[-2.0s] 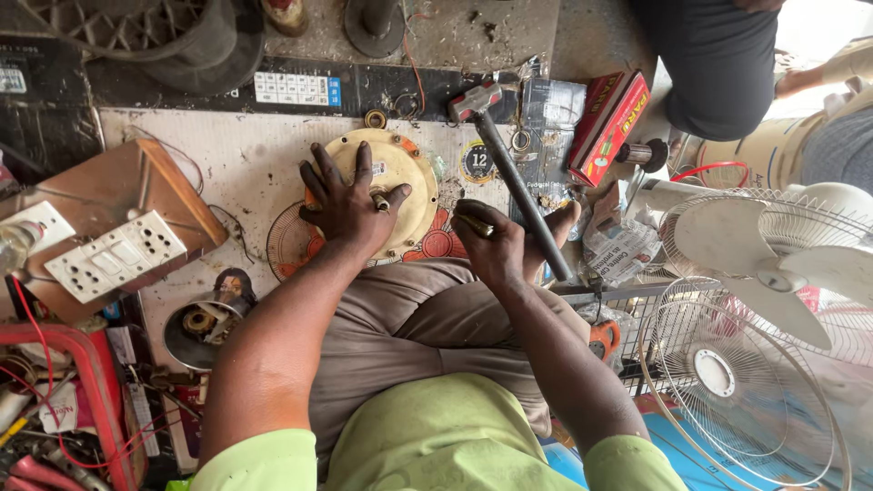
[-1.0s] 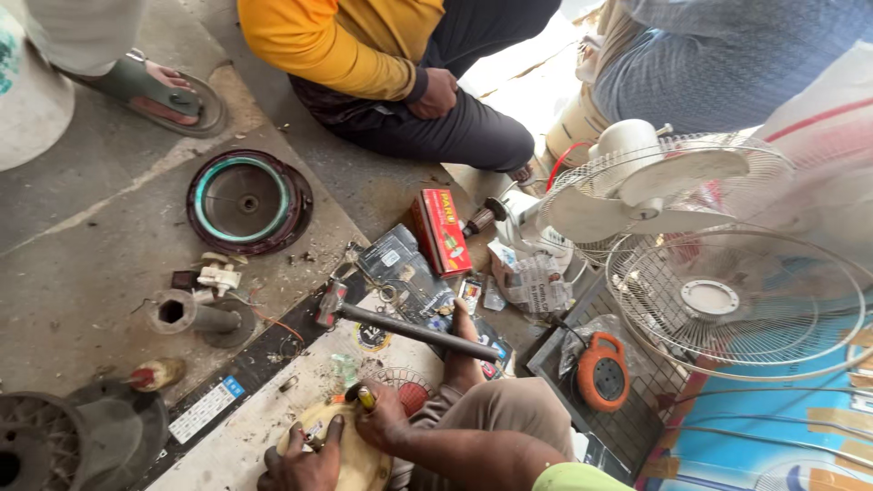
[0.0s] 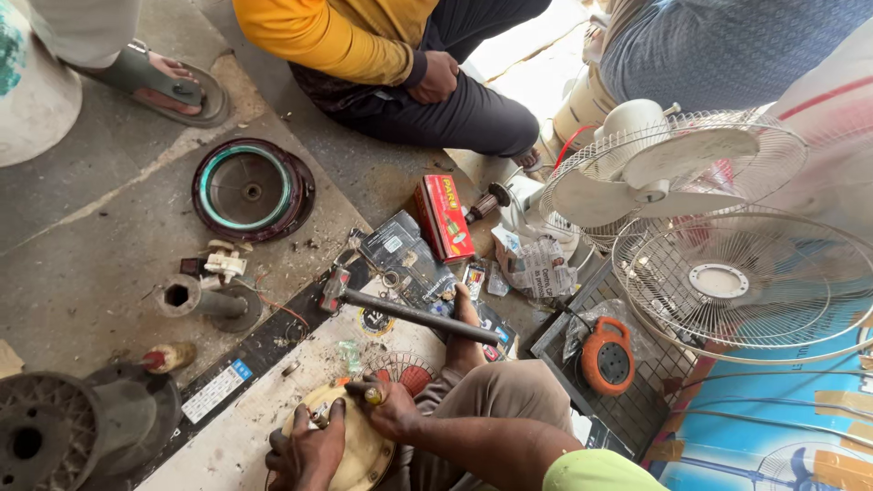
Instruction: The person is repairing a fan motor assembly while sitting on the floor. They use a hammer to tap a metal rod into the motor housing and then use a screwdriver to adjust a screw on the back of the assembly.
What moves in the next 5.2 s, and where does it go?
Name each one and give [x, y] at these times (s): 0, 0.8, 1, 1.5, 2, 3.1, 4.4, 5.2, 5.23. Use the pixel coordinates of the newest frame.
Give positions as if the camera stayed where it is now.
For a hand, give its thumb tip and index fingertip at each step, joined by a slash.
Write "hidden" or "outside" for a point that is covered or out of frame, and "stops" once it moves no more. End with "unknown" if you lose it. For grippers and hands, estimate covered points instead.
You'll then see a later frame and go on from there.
cream fan motor housing: [334, 436] [338, 438] [322, 425] [325, 423] [328, 422] [319, 410] [303, 429] stops
small yellow screwdriver: [368, 394] [349, 391] [362, 321] [285, 239] [285, 236] [295, 232] [324, 439] outside outside
left hand: [342, 400]/[299, 403] [351, 389]/[292, 396] [338, 395]/[278, 404] [361, 408]/[280, 424] [370, 408]/[289, 420] [366, 381]/[284, 392] [366, 372]/[340, 355] [228, 449]/[226, 450] [229, 448]/[227, 448]
right hand: [350, 398]/[338, 386] [348, 383]/[339, 379] [360, 315]/[352, 307] [314, 248]/[320, 237] [316, 243]/[323, 238] [329, 244]/[338, 234] [396, 395]/[385, 392] [380, 375]/[374, 368] [380, 373]/[374, 366]

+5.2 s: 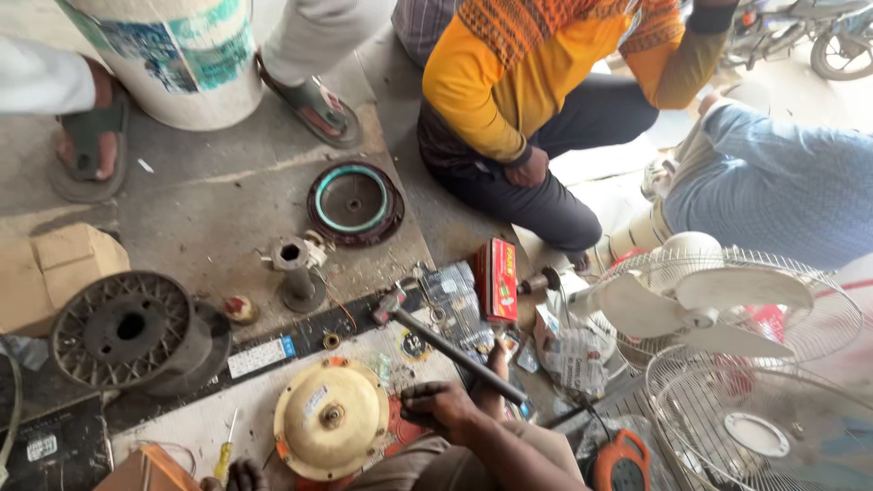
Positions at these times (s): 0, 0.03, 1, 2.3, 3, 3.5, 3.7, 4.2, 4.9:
left hand: [245, 417]/[239, 420] [247, 416]/[241, 418] [299, 424]/[295, 424] [286, 429]/[285, 430] [287, 429]/[283, 429] [286, 422]/[283, 422] [290, 439]/[286, 438] [306, 444]/[305, 438] [283, 448]/[284, 439]
right hand: [401, 399]/[396, 391] [402, 397]/[397, 389] [380, 380]/[381, 374] [380, 374]/[385, 372] [376, 374]/[382, 376] [372, 370]/[379, 362] [406, 373]/[400, 366] [411, 403]/[406, 397] [390, 434]/[388, 421]

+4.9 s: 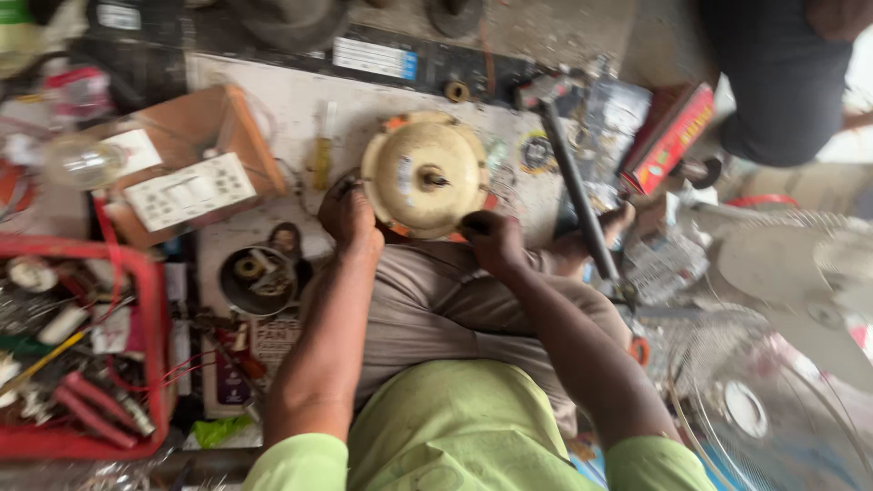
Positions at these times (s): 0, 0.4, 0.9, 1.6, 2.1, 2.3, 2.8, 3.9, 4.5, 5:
cream fan motor housing: [426, 176] [424, 170] [424, 170] [426, 174] [430, 176] [433, 173] [429, 174] [427, 173] [423, 177] [423, 156]
small yellow screwdriver: [322, 154] [323, 144] [475, 206] [510, 253] [498, 238] [493, 231] [480, 216] [524, 174] [444, 84] [448, 87]
left hand: [358, 172]/[361, 164] [328, 163]/[314, 156] [477, 228]/[471, 209] [453, 185]/[392, 129] [456, 186]/[388, 131] [475, 165]/[393, 108] [462, 164]/[404, 121] [459, 194]/[393, 125] [452, 195]/[402, 133] [461, 184]/[400, 122]
right hand: [458, 221]/[460, 209] [497, 189]/[499, 180] [506, 201]/[490, 185] [504, 259]/[506, 246] [479, 238]/[479, 230] [473, 222]/[484, 213] [470, 215]/[479, 214] [494, 208]/[503, 197] [424, 98]/[437, 99] [428, 93]/[443, 95]

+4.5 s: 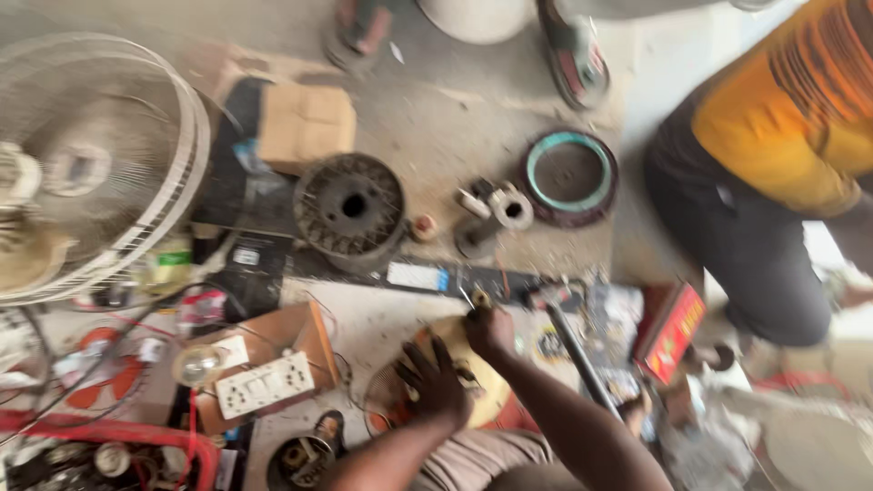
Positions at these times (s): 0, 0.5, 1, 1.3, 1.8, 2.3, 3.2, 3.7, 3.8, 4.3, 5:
cream fan motor housing: [454, 371] [453, 356] [453, 354] [455, 356] [451, 354] [445, 347] [460, 366] [460, 360] [461, 360] [463, 372] [463, 372]
small yellow screwdriver: [471, 303] [474, 298] [478, 296] [476, 299] [471, 299] [470, 295] hidden hidden hidden [525, 402] [545, 425]
left hand: [481, 386]/[435, 331] [488, 377]/[434, 323] [487, 376]/[434, 323] [484, 380]/[434, 323] [471, 355]/[434, 318] [461, 320]/[428, 299] [453, 409]/[423, 387] [462, 365]/[439, 347] [458, 369]/[438, 353] [499, 403]/[495, 388] [407, 363]/[414, 354]
right hand: [455, 308]/[465, 308] [457, 302]/[470, 302] [456, 301]/[473, 300] [459, 301]/[472, 309] [459, 303]/[470, 306] [454, 299]/[469, 297] [527, 357]/[533, 346] [502, 349]/[506, 350] [507, 352]/[520, 350] [500, 377]/[497, 372] [522, 379]/[520, 369]

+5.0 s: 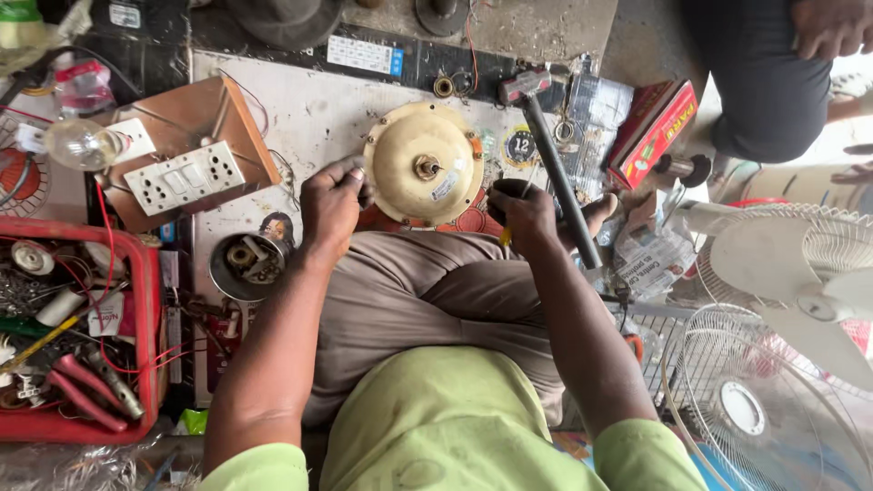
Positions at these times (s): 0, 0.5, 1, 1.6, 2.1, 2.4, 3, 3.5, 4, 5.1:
small yellow screwdriver: [507, 229] [495, 198] [484, 194] hidden hidden hidden hidden [505, 247] [527, 256] hidden
left hand: [362, 163]/[369, 155] [357, 172]/[353, 166] [366, 182]/[360, 178] [375, 174]/[362, 173] [334, 117]/[331, 124] unknown
right hand: [488, 184]/[488, 175] [465, 198]/[469, 191] [467, 196]/[470, 191] [457, 196]/[472, 205] [447, 152]/[455, 154] [443, 169]/[452, 171] [444, 165]/[448, 169] [489, 208]/[482, 215] [523, 208]/[521, 199] [470, 195]/[476, 189]

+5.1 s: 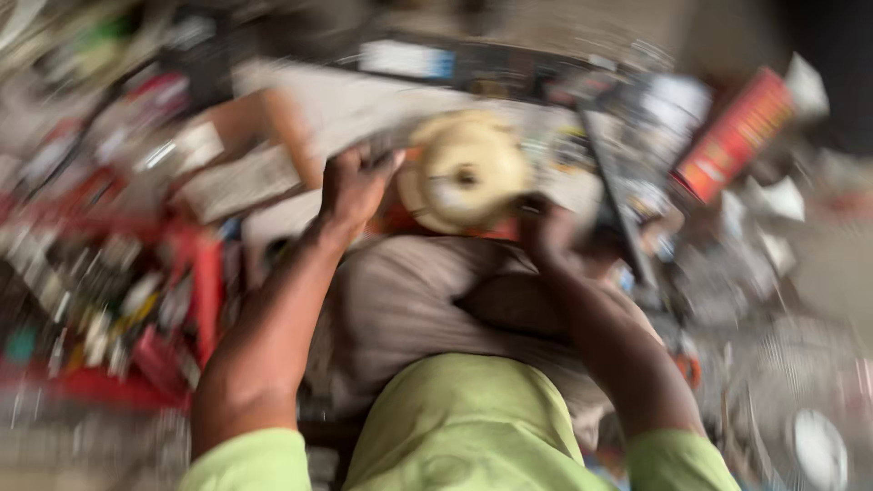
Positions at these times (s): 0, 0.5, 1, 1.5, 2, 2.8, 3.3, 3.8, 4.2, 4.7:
small yellow screwdriver: hidden hidden hidden [567, 222] [455, 215] [344, 229] stops
long yellow-sleeved screwdriver shaft: [110, 327] [110, 327] [110, 327] [110, 327] [99, 335] [541, 162] [529, 259] [513, 254] [712, 289] [679, 230]
green screwdriver handle: hidden [109, 298] [109, 298] [109, 298] [109, 298] [109, 298] [104, 308] [204, 230] [380, 195] [382, 186]
left hand: [402, 155]/[393, 138] [152, 307]/[137, 304] [169, 376]/[159, 378] [164, 284]/[157, 286] [125, 287]/[131, 284] [135, 288]/[127, 288] [124, 297]/[124, 293] [244, 247]/[232, 227] [386, 182]/[393, 173] [410, 170]/[418, 158]
right hand: [511, 197]/[518, 191] [526, 175]/[543, 178] [527, 167]/[538, 170] [542, 165]/[548, 165] [442, 202]/[435, 161] [579, 190]/[570, 172] [536, 262]/[524, 272] [528, 256]/[519, 259] [705, 259]/[733, 246] [684, 224]/[719, 206]

